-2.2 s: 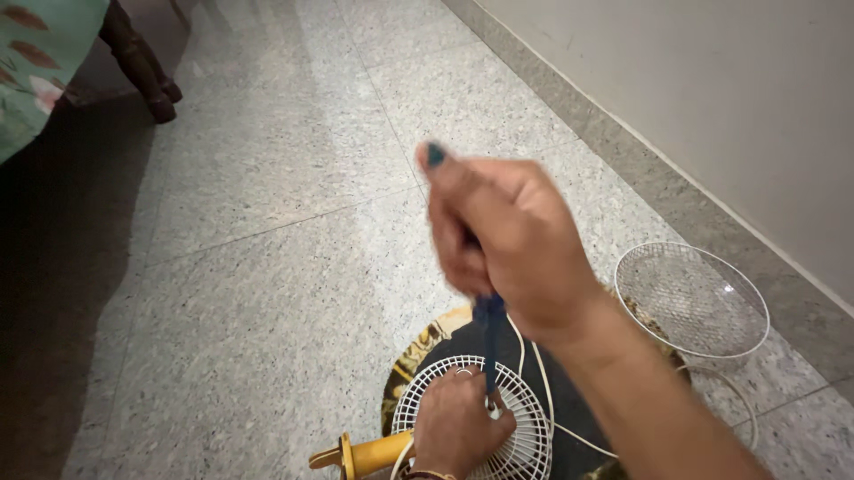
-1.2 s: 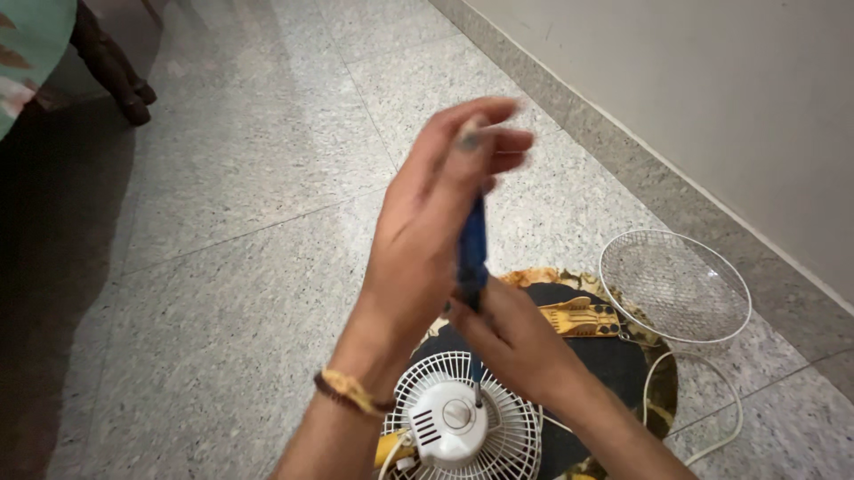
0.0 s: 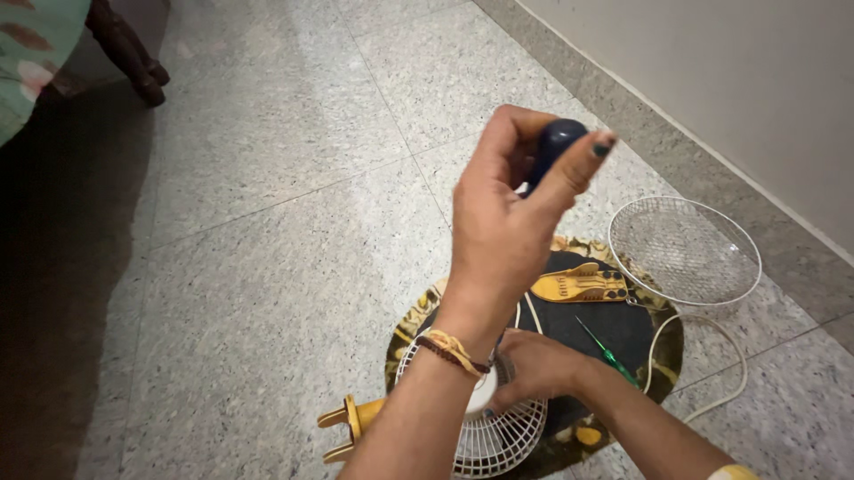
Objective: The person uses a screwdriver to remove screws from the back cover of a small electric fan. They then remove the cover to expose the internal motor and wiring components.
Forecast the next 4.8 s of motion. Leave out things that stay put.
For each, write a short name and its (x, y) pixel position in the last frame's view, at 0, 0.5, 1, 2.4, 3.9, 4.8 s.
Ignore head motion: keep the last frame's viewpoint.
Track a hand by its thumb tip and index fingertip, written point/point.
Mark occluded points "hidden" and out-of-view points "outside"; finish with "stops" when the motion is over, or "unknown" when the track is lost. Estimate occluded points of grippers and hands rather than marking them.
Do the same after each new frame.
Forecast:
large blue screwdriver: (544, 171) (578, 265) (574, 189) (571, 308) hidden (577, 174)
left hand: (602, 147)/(582, 152) (638, 180)/(661, 188) (627, 178)/(602, 177) (639, 218)/(680, 257) (586, 109)/(592, 199) (664, 131)/(609, 231)
right hand: (503, 413)/(486, 379) (502, 415)/(490, 380) (498, 419)/(470, 376) (502, 413)/(464, 351) (498, 416)/(479, 370) (490, 405)/(477, 359)

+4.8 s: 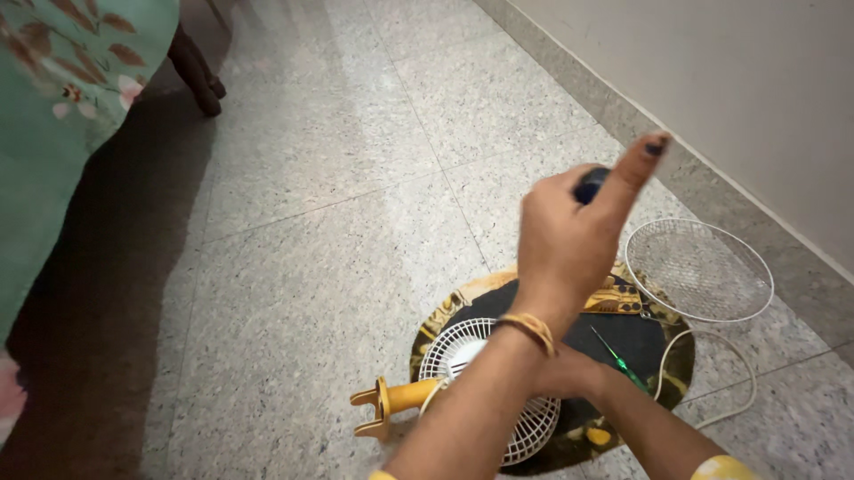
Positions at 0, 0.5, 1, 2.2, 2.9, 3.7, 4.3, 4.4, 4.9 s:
large blue screwdriver: (588, 189) (592, 198) (569, 283) (574, 274) (607, 208) (559, 266) (608, 258) (604, 229) (591, 279)
left hand: (651, 160)/(613, 236) (623, 179)/(616, 198) (688, 229)/(644, 246) (667, 257)/(656, 260) (615, 204)/(619, 198) (619, 180)/(599, 252) (688, 219)/(627, 264) (661, 200)/(621, 239) (663, 240)/(646, 258)
right hand: (506, 398)/(495, 357) (516, 403)/(501, 370) (513, 409)/(491, 355) (515, 408)/(484, 345) (509, 390)/(491, 356) (518, 410)/(487, 348) (513, 388)/(494, 350) (512, 394)/(492, 355) (518, 411)/(489, 353)

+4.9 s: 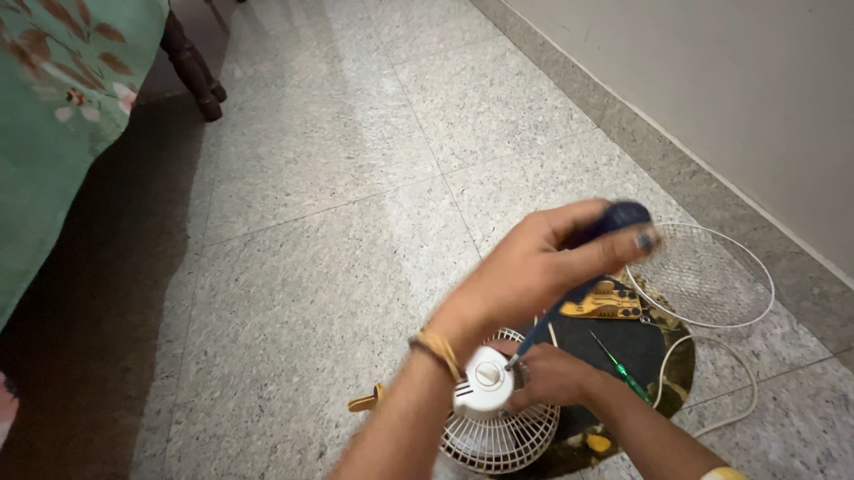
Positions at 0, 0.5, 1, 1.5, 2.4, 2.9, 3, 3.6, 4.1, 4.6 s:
large blue screwdriver: (582, 284) (579, 293) (577, 236) (573, 290) (599, 225) (588, 285) (597, 288) (571, 186) (624, 223) (605, 222)
left hand: (653, 245)/(637, 262) (682, 275)/(624, 305) (641, 195)/(608, 253) (677, 255)/(640, 283) (661, 194)/(622, 217) (692, 257)/(676, 263) (719, 266)/(667, 282) (625, 173)/(581, 178) (684, 240)/(635, 211) (664, 228)/(619, 242)
right hand: (512, 414)/(483, 356) (510, 413)/(479, 345) (509, 398)/(488, 354) (507, 416)/(479, 350) (517, 383)/(493, 347) (508, 412)/(475, 344) (510, 409)/(489, 354) (504, 389)/(484, 345) (496, 410)/(479, 355) (509, 388)/(492, 344)

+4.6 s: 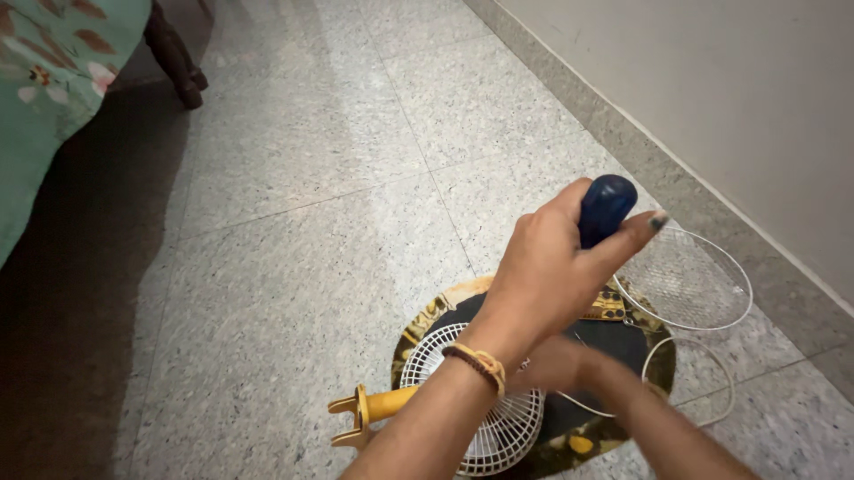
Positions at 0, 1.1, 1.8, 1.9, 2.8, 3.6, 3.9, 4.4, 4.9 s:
large blue screwdriver: (598, 224) (561, 247) (577, 234) (584, 228) (520, 221) (452, 247) (457, 248) (476, 258) (550, 281)
small metal screw: hidden hidden hidden hidden hidden (558, 364) (595, 360) (599, 352) (599, 352)
left hand: (657, 231)/(611, 244) (557, 289)/(560, 282) (578, 272)/(582, 265) (579, 267)/(584, 262) (542, 247)/(556, 238) (477, 249)/(493, 248) (483, 255)/(498, 253) (502, 268)/(518, 266) (566, 330)/(571, 331)
right hand: (497, 389)/(480, 344) (585, 204)/(605, 172) (576, 154)/(598, 137) (579, 136)/(603, 118) (609, 247)/(585, 262) (571, 369)/(558, 365) (607, 361)/(596, 356) (639, 329)/(630, 327) (529, 274)/(524, 266)

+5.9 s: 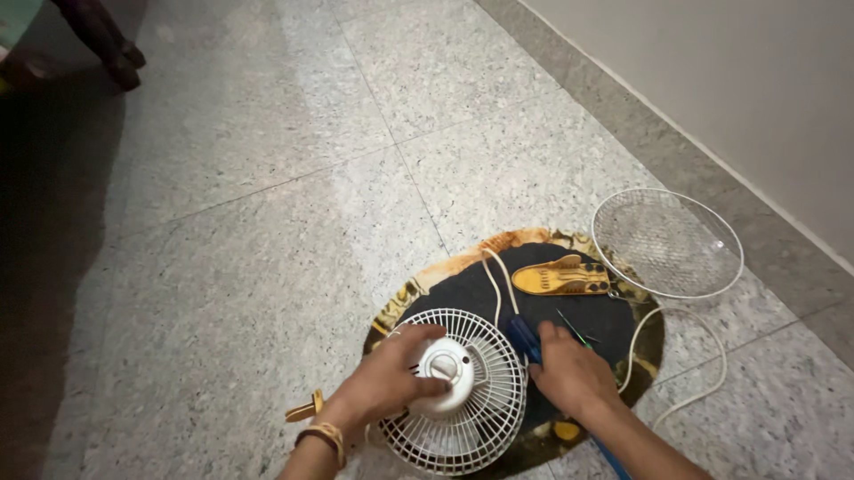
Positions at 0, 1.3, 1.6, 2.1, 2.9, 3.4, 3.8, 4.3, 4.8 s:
white fan motor cover: (443, 375) (434, 344) (407, 321) (396, 323) (410, 311) (417, 310) stops
left hand: (452, 396)/(446, 335) (454, 389)/(436, 309) (425, 334)/(420, 310) (387, 300)/(403, 306) (401, 339)/(388, 314) (426, 377)/(424, 349) (430, 389)/(430, 351) (427, 384)/(423, 360) (430, 372)/(423, 357)
right hand: (534, 369)/(548, 343) (471, 414)/(460, 340) (474, 412)/(456, 342) (476, 407)/(456, 341) (479, 407)/(454, 339) (476, 411)/(454, 341) stops

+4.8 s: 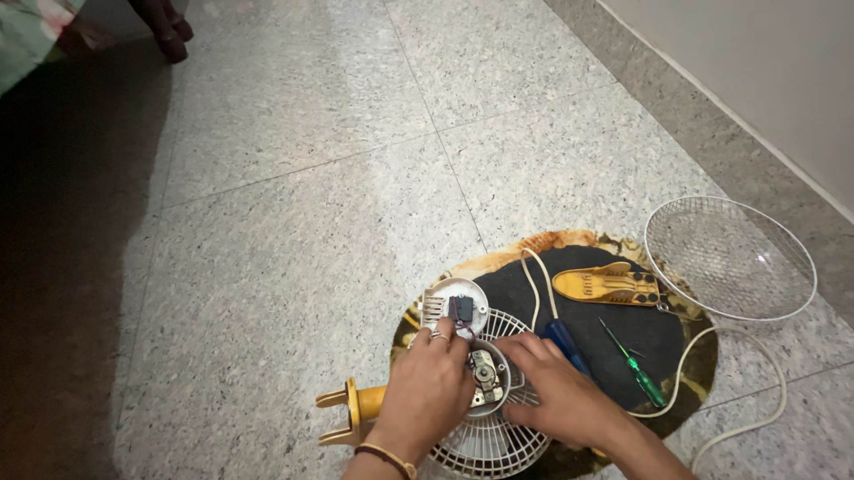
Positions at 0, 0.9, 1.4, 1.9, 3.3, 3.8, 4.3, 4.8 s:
left hand: (465, 373)/(458, 356) (470, 371)/(463, 350) (459, 368)/(457, 354) (464, 363)/(454, 346) (471, 367)/(464, 363) (465, 356)/(458, 352) (453, 346)/(472, 328) (458, 379)/(480, 335)

